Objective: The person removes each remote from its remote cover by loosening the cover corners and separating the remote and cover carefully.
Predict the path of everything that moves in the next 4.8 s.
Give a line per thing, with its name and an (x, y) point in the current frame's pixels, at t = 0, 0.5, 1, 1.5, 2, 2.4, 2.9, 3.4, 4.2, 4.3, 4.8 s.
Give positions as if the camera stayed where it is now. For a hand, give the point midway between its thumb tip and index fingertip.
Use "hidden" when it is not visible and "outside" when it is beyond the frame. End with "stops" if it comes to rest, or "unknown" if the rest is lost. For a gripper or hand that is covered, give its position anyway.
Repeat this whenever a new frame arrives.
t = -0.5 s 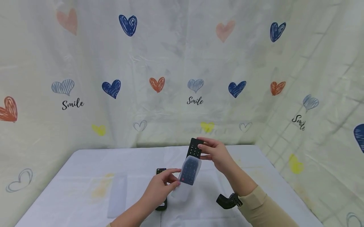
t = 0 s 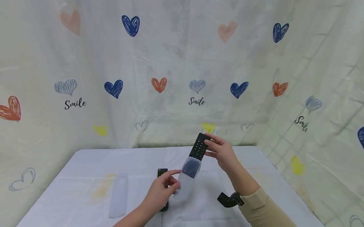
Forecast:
black remote with red power button: (196, 155) (196, 157) (204, 151) (199, 159) (197, 173) (199, 179) (200, 180) (199, 179) (192, 175) (191, 175) (189, 173)
translucent silicone remote cover: (185, 178) (185, 179) (181, 184) (170, 183) (143, 181) (110, 187) (100, 196) stops
left hand: (186, 178) (185, 177) (181, 182) (170, 177) (141, 175) (110, 179) (100, 188) (98, 190) (174, 185) (182, 186) (186, 186)
right hand: (209, 138) (211, 140) (219, 137) (214, 143) (209, 155) (209, 161) (209, 161) (209, 161) (202, 156) stops

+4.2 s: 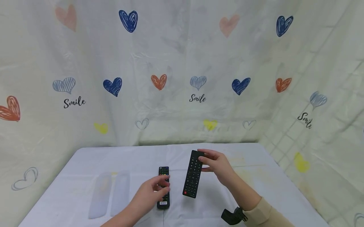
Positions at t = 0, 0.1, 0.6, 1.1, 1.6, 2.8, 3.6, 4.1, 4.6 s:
black remote with red power button: (193, 173) (192, 173) (190, 171) (186, 172) (187, 180) (183, 175) (191, 179) (191, 185) (192, 185)
left hand: (175, 184) (183, 185) (187, 185) (175, 173) (176, 173) (178, 165) (191, 173) (191, 181) (192, 182)
right hand: (203, 154) (201, 154) (201, 153) (205, 163) (202, 172) (190, 164) (198, 171) (198, 176) (200, 178)

